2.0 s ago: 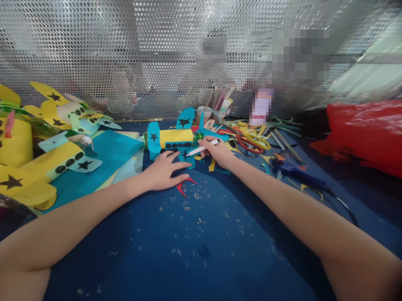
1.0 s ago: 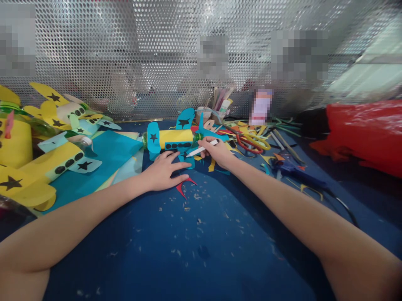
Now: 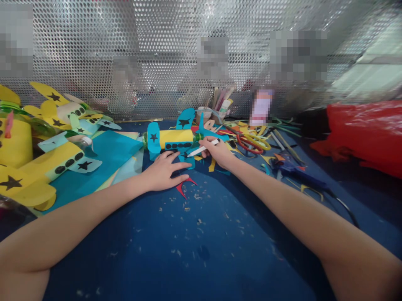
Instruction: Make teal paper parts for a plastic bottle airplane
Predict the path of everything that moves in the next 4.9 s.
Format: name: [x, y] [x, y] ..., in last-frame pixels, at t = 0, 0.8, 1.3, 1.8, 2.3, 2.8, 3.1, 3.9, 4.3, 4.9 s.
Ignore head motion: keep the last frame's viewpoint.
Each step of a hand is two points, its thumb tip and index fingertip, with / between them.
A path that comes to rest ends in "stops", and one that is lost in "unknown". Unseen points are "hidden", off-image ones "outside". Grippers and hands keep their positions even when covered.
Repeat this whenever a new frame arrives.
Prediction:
white marker pen: [202, 148] [202, 149] [202, 149] [202, 149] [202, 149] [202, 149] [202, 149] [206, 144] [211, 145] [209, 147]
right hand: [196, 140]/[204, 148] [196, 141]/[203, 149] [196, 141]/[202, 149] [195, 141]/[202, 150] [197, 140]/[204, 148] [196, 141]/[203, 149] [196, 140]/[202, 148] [212, 129]/[207, 142] [205, 133]/[208, 144] [202, 137]/[207, 147]

